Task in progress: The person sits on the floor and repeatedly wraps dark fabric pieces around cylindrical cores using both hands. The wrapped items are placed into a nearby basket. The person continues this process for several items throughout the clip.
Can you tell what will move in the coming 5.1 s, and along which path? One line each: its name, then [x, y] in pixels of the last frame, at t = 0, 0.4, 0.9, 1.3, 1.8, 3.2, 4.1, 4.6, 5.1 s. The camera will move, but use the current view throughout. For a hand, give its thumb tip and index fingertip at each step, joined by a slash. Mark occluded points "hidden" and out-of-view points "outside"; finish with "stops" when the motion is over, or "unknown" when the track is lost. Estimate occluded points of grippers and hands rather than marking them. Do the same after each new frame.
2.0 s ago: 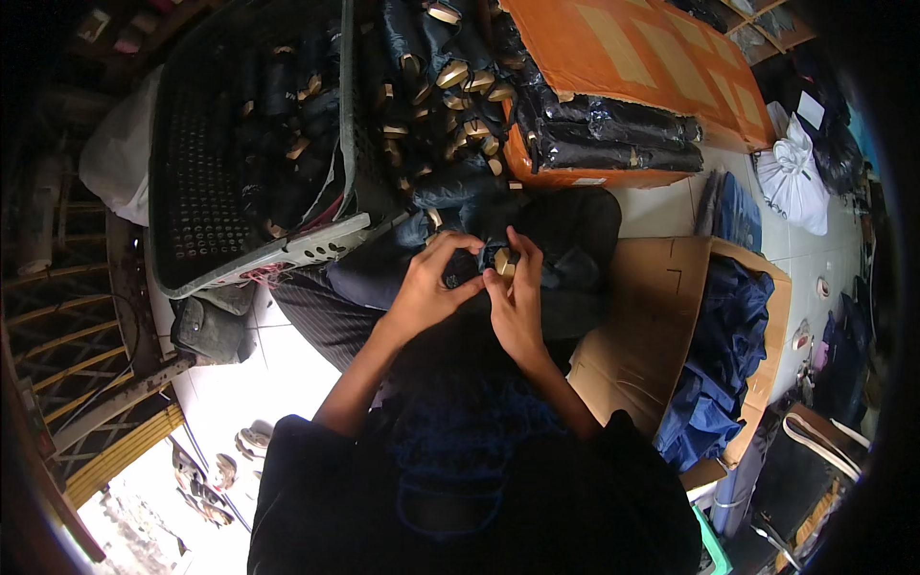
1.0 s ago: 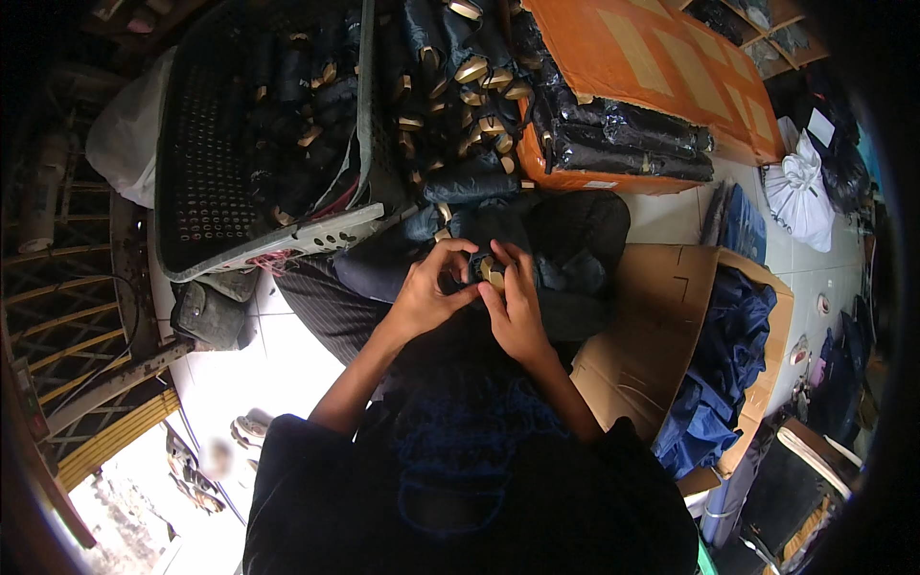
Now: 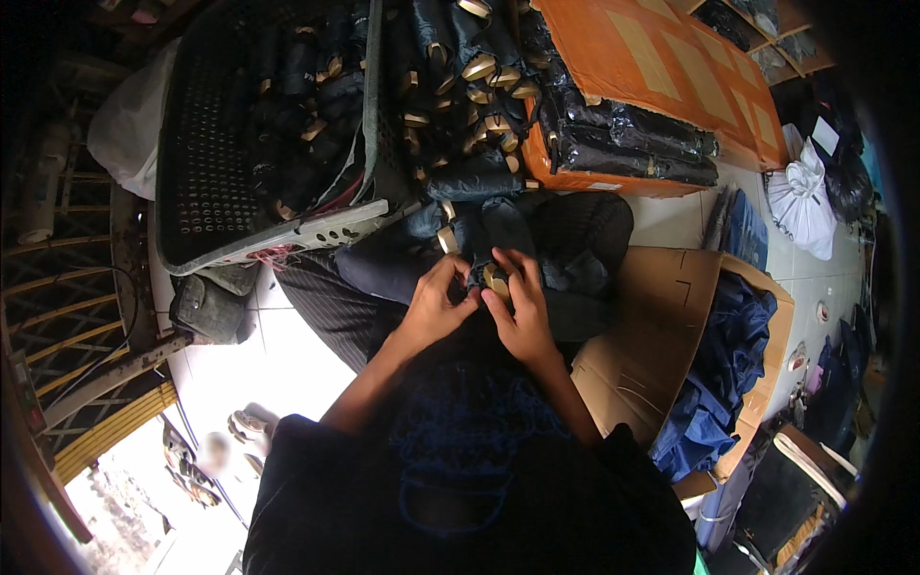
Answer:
folded umbrella in dark sleeve: [486, 276] [476, 281] [476, 277] [478, 283] [476, 292] [477, 282] [459, 280] [457, 179] [481, 155]
blue-grey fabric umbrella sleeve: [507, 230] [507, 230] [507, 230] [507, 230] [507, 230] [507, 230] [507, 230] [512, 241] [515, 247]
left hand: [473, 287]/[468, 277] [458, 279]/[452, 266] [464, 272]/[460, 259] [468, 277]/[462, 266] [457, 281]/[456, 269] [455, 277]/[460, 275] [428, 315]/[434, 304] [473, 310]/[476, 301] [476, 271]/[476, 256]
right hand: [486, 292]/[498, 253] [475, 298]/[483, 260] [477, 294]/[483, 255] [470, 307]/[485, 273] [469, 319]/[468, 291] [474, 308]/[502, 274] [489, 279]/[488, 272] [496, 197]/[508, 158] [526, 259]/[537, 243]

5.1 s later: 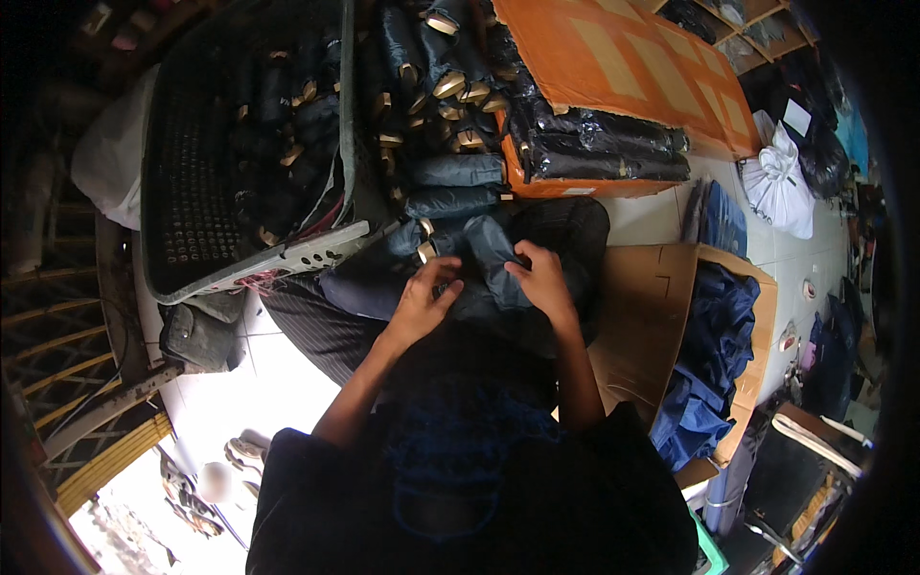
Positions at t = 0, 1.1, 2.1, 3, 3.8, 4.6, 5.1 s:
folded umbrella with gold handle: hidden hidden [301, 167] [213, 156] [563, 289] [533, 328] [524, 320]
blue-grey fabric umbrella sleeve: [494, 259] [403, 265] [446, 221] [463, 236] [465, 227] [473, 248] [447, 245]
left hand: [458, 285]/[457, 270] [370, 278]/[360, 263] [314, 177]/[300, 150] [172, 153]/[177, 127] [461, 293]/[469, 264] [466, 274]/[463, 263] [479, 291]/[478, 281]
right hand: [506, 270]/[516, 253] [453, 265]/[460, 246] [460, 199]/[452, 194] [482, 216]/[482, 198] [594, 266]/[543, 267] [549, 313]/[513, 298] [536, 312]/[519, 284]

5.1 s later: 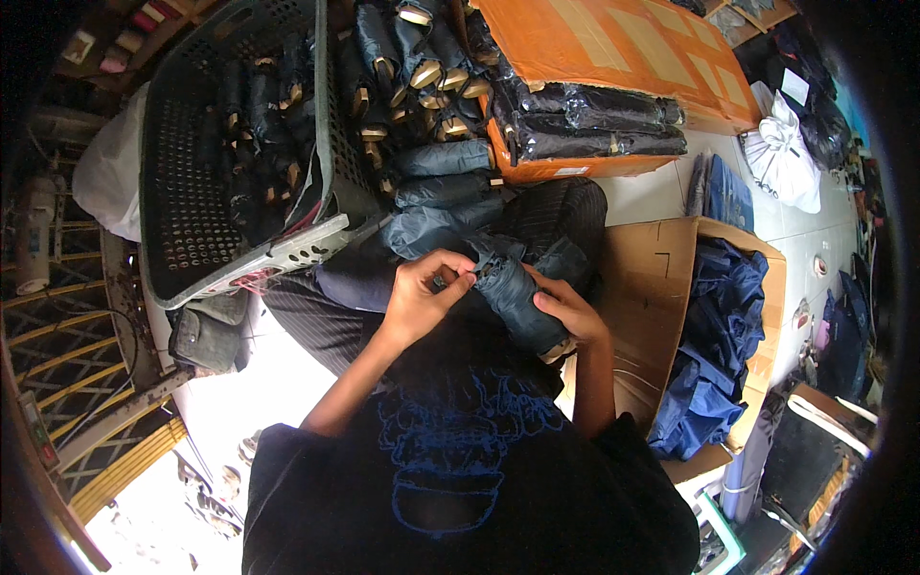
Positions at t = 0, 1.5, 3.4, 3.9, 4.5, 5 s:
folded umbrella with gold handle: [520, 305] [510, 286] [504, 271] [503, 275] [489, 286] [466, 274]
blue-grey fabric umbrella sleeve: [434, 233] [437, 229] [440, 192] [435, 199] [406, 203] [393, 189]
left hand: [470, 277]/[468, 267] [461, 273]/[454, 271] [458, 260]/[453, 251] [453, 262]/[452, 256] [418, 252]/[402, 228] [456, 245]/[462, 230]
right hand: [531, 296]/[515, 268] [510, 306]/[510, 254] [497, 291]/[503, 241] [500, 293]/[503, 244] [480, 294]/[491, 247] [470, 293]/[472, 262]

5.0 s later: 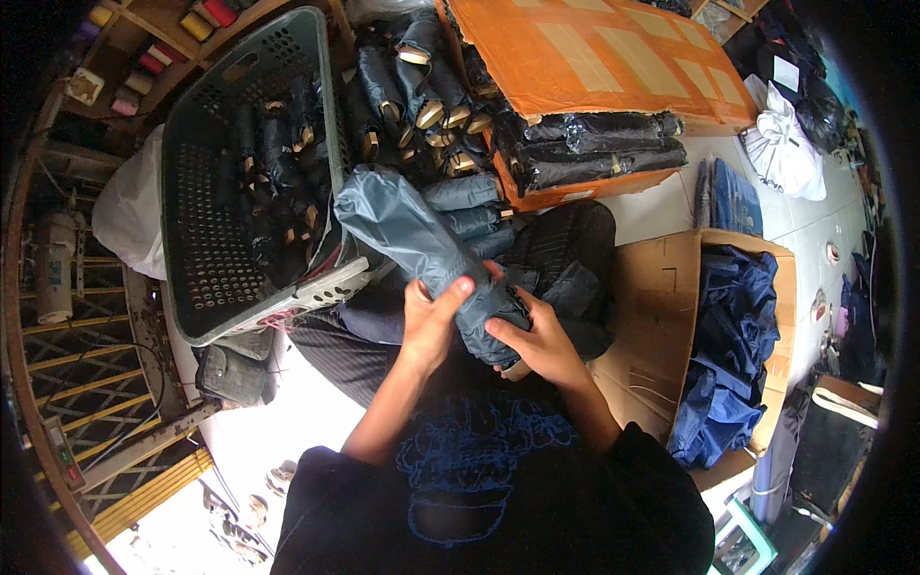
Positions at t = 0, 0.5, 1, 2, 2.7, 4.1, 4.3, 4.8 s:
folded umbrella with gold handle: [480, 306] [459, 290] [454, 287] [483, 278] [463, 273] [494, 259] [499, 256] [484, 254]
blue-grey fabric umbrella sleeve: [407, 230] [396, 227] [400, 231] [443, 209] [409, 207] [447, 194] [456, 196] [438, 193]
left hand: [468, 280]/[474, 264] [434, 264]/[446, 246] [422, 277]/[449, 254] [454, 268]/[451, 260] [400, 250]/[397, 223] [474, 268]/[477, 254] [472, 260]/[473, 255] [432, 239]/[418, 204]
right hand: [485, 324]/[486, 294] [466, 334]/[491, 288] [459, 338]/[483, 281] [478, 306]/[494, 261] [471, 313]/[501, 261] [492, 295]/[497, 260] [498, 290]/[498, 258] [490, 300]/[511, 268]

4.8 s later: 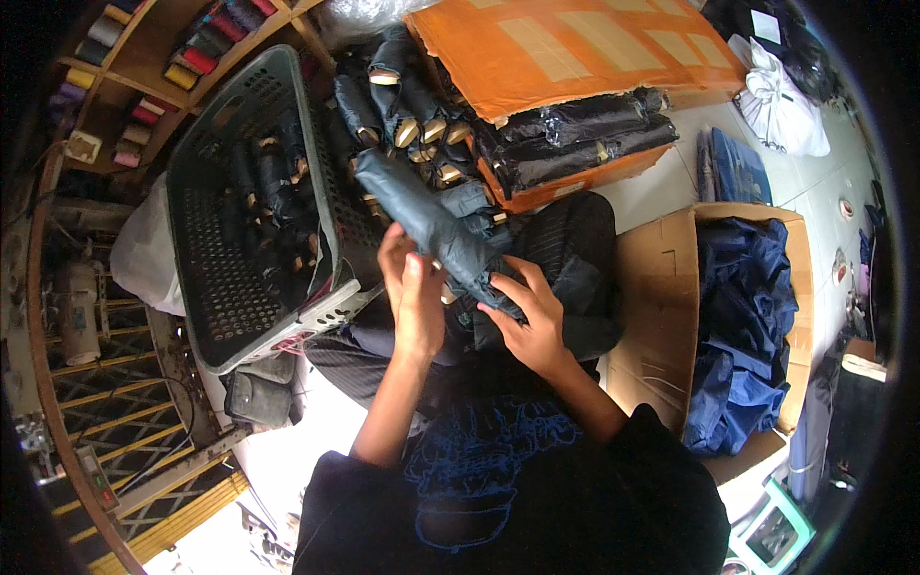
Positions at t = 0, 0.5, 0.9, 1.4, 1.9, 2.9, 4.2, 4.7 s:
folded umbrella with gold handle: [469, 263] [417, 263] [423, 261] [426, 260] [409, 256] [430, 254] [409, 245] [400, 267]
blue-grey fabric umbrella sleeve: [415, 210] [369, 226] [392, 231] [380, 224] [373, 221] [412, 227] [390, 222] [385, 253]
left hand: [411, 256]/[401, 223] [469, 306]/[458, 251] [465, 302]/[466, 252] [440, 260]/[419, 213] [442, 284]/[439, 221] [475, 305]/[483, 273] [469, 321]/[473, 255] [450, 304]/[457, 273]
right hand: [483, 307]/[496, 274] [468, 331]/[472, 287] [474, 333]/[477, 281] [471, 329]/[469, 280] [460, 356]/[452, 300] [461, 321]/[464, 273] [470, 281]/[447, 319] [472, 297]/[449, 336]

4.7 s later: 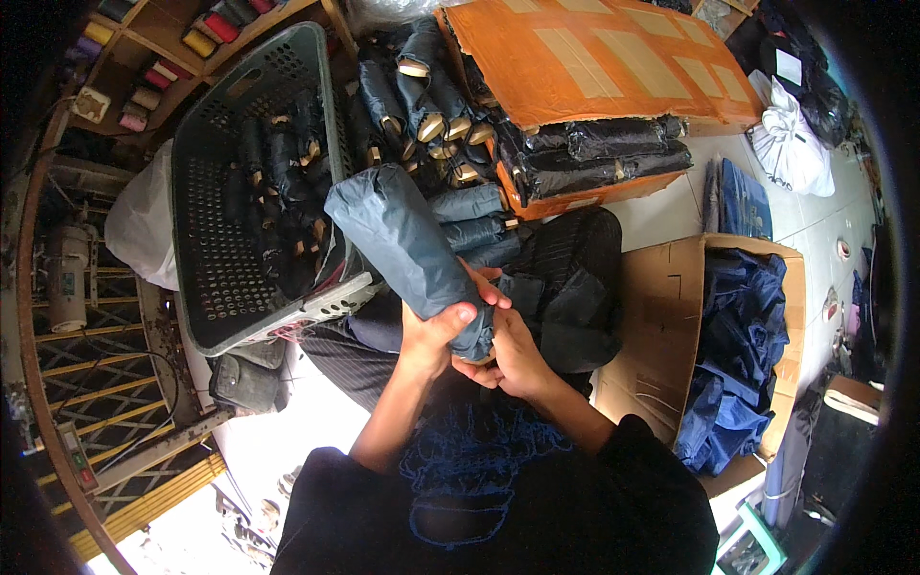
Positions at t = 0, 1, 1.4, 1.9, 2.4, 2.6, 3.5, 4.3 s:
folded umbrella with gold handle: [420, 263] [448, 252] [460, 269] [438, 222] stops
blue-grey fabric umbrella sleeve: [407, 247] [447, 242] [459, 259] [432, 224] stops
blue-grey fabric umbrella sleeve: [523, 295] [523, 295] [523, 295] [523, 295] [492, 282] [474, 283] [457, 296] [461, 319]
left hand: [471, 306]/[476, 275] [480, 293]/[483, 264] [464, 289]/[471, 277] [438, 219]/[446, 218] [483, 285]/[473, 267] [453, 289]/[445, 277] [450, 325]/[443, 316] [462, 324]/[445, 308]
right hand: [484, 299]/[456, 336] [476, 305]/[456, 325] [470, 316]/[461, 313] [513, 247]/[522, 229] [525, 255]/[528, 249] [518, 243]/[522, 239] [480, 290]/[479, 275] [485, 308]/[484, 298]

